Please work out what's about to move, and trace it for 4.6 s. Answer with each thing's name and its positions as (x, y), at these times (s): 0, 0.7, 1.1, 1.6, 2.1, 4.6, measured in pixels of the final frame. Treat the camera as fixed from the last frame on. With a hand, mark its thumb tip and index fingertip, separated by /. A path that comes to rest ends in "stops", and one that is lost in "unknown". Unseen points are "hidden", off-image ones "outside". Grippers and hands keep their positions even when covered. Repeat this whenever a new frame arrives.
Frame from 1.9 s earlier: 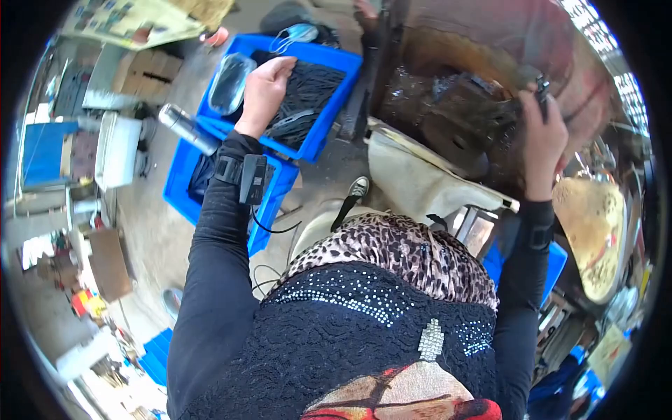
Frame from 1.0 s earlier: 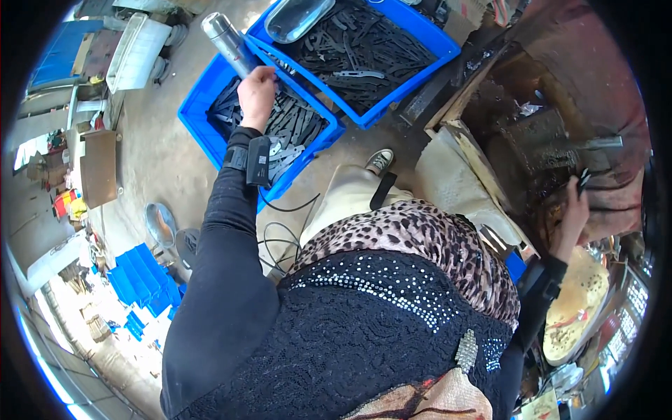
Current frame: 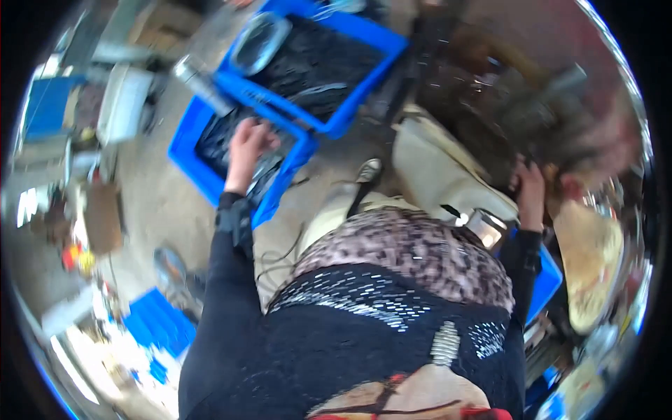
bunch of dark metal blades: (522, 171) (512, 145) (517, 139) (506, 135) (530, 120) (560, 35)
flat dark metal blade: hidden (455, 60) (458, 83) (457, 71) (455, 73) hidden
left hand: (263, 126)/(267, 125) (438, 80)/(455, 48) (439, 87)/(456, 90) (434, 82)/(444, 82) (433, 84)/(442, 85) (441, 92)/(448, 94)
right hand: (519, 163)/(516, 157) (503, 145)/(502, 147) (506, 144)/(506, 150) (499, 142)/(499, 146) (520, 125)/(520, 130) (552, 34)/(558, 46)

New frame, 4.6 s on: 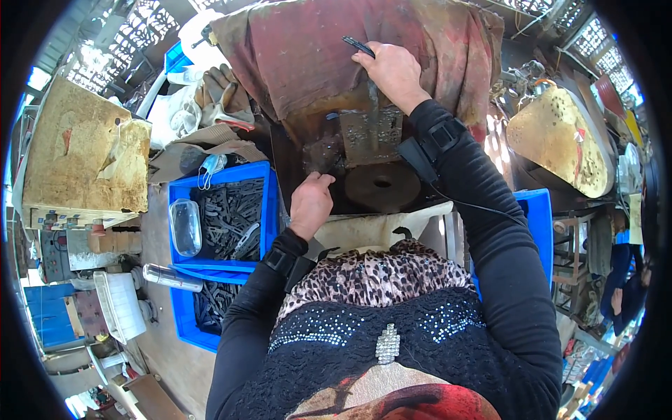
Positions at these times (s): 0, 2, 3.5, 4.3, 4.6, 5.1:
bunch of dark metal blades: (360, 47) (363, 46) (369, 40) (409, 194) (401, 257) (431, 205)
hinged metal clamp plate with lever handle: (373, 130) (373, 132) (377, 132) (382, 172) (392, 190) (390, 195)
left hand: (325, 186)/(332, 182) (327, 188)/(334, 184) (331, 187)/(336, 183) (330, 146)/(331, 145) (336, 168)/(334, 168) (333, 166)/(328, 168)
right hand: (353, 56)/(369, 56) (358, 56)/(371, 54) (364, 50)/(377, 49) (400, 200)/(406, 189) (403, 262)/(403, 251) (417, 230)/(413, 222)

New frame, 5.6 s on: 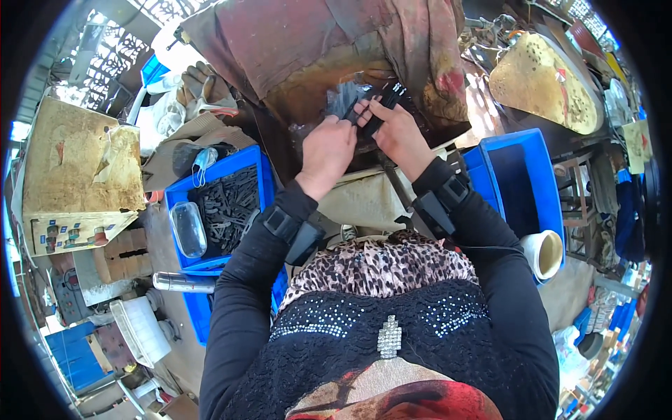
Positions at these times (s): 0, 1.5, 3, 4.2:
bunch of dark metal blades: (384, 107) (398, 213) outside (426, 101)
hinged metal clamp plate with lever handle: (378, 147) (376, 142) (370, 72) (379, 79)
flat dark metal blade: (348, 112) (360, 120) hidden hidden
left hand: (352, 131)/(344, 135) (328, 132)/(346, 122) (229, 269)/(227, 263) (258, 279)/(255, 285)
right hand: (374, 104)/(370, 97) (401, 216)/(396, 205) (358, 3)/(361, 0) (422, 112)/(423, 110)

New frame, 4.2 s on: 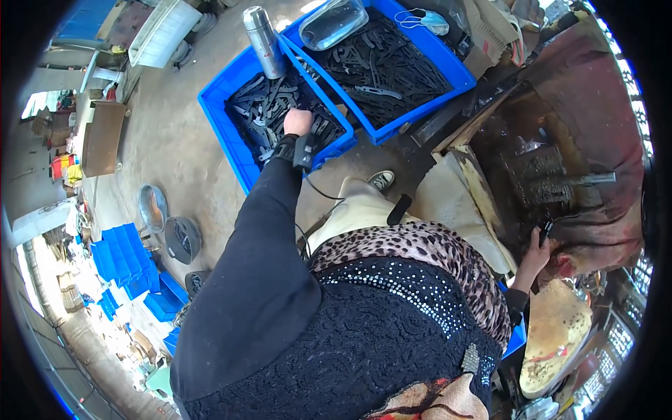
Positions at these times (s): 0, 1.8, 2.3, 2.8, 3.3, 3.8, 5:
bunch of dark metal blades: (545, 232) (541, 223) (540, 224) (539, 222) (540, 223) (538, 224) (527, 239)
pair of flat dark metal blades: hidden hidden hidden hidden hidden (286, 97) (346, 66)
left hand: (306, 110)/(296, 110) (291, 156)/(284, 156) (291, 111)/(285, 117) (305, 137)/(302, 152) (273, 118)/(274, 122) (290, 103)/(294, 98) (333, 71)/(338, 65)
right hand: (536, 231)/(535, 230) (530, 225)/(529, 226) (530, 224)/(530, 226) (531, 224)/(532, 226) (531, 225)/(532, 226) (530, 227)/(532, 227) (519, 238)/(520, 242)

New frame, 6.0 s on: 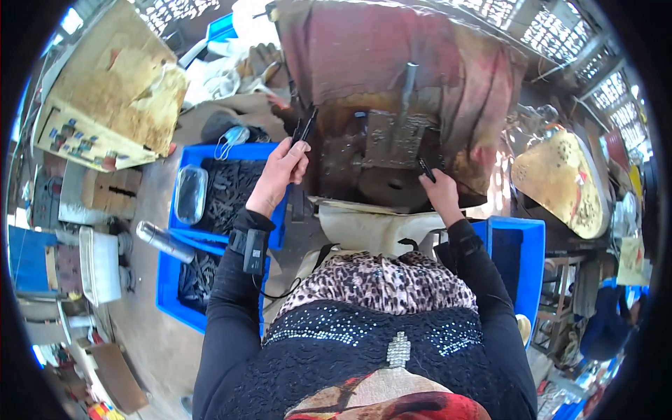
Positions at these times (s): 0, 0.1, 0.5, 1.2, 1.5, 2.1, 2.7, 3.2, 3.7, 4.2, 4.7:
bunch of dark metal blades: (427, 171) (437, 166) (449, 163) (451, 136) (442, 68) (416, 56) (415, 58) (414, 54) (410, 49) (413, 45) (436, 142)
hinged metal clamp plate with lever handle: (397, 133) (397, 133) (397, 133) (397, 133) (397, 133) (400, 133) (399, 133) (401, 133) (400, 135) (401, 135) (397, 152)
pair of flat dark metal blades: (304, 128) (321, 127) (334, 141) (335, 149) (333, 152) (342, 152) (346, 166) (351, 168) (347, 156) (343, 143) (338, 130)
left hand: (304, 146)/(307, 151) (318, 140)/(322, 146) (333, 156)/(337, 154) (333, 162)/(337, 152) (336, 162)/(335, 138) (338, 177)/(351, 169) (346, 183)/(354, 180) (348, 185)/(353, 183) (348, 188)/(353, 187) (347, 188)/(354, 187) (336, 153)/(345, 144)
right hand: (424, 177)/(431, 180) (429, 173)/(432, 178) (442, 173)/(438, 165) (442, 145)/(445, 148) (429, 72)/(433, 70) (408, 63)/(421, 68) (408, 65)/(418, 67) (405, 61)/(417, 65) (403, 58)/(414, 62) (405, 54)/(415, 58) (423, 154)/(428, 150)

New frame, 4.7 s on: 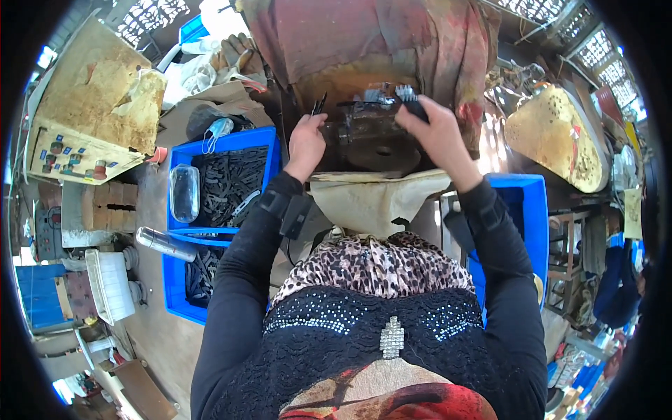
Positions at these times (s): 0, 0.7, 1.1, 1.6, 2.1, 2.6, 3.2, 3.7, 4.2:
bunch of dark metal blades: (412, 103) (406, 199) (416, 144) (410, 131) (418, 134) (412, 130) (405, 209) (399, 223) (401, 226)
hinged metal clamp plate with lever handle: (375, 118) (392, 147) (392, 156) (392, 156) (392, 156) (392, 156) (390, 149) stops
flat dark metal blade: hidden hidden hidden (408, 106) (413, 118) hidden hidden hidden hidden
pair of flat dark metal blades: (318, 107) (344, 124) (358, 121) (381, 118) (381, 132) (373, 142) (368, 127) (371, 132) hidden
left hand: (319, 129)/(327, 119) (339, 138)/(336, 138) (336, 140)/(334, 142) (377, 138)/(372, 137) (363, 153)/(377, 132) (363, 155)/(374, 138) (346, 130)/(358, 124) (344, 137)/(359, 132) (342, 138)/(354, 133)
right hand: (401, 117)/(405, 112) (400, 211)/(400, 200) (412, 148)/(403, 141) (404, 123)/(400, 120) (412, 126)/(409, 124) (402, 128)/(396, 125) (395, 221)/(396, 210) (397, 232)/(395, 216) (402, 233)/(397, 219)

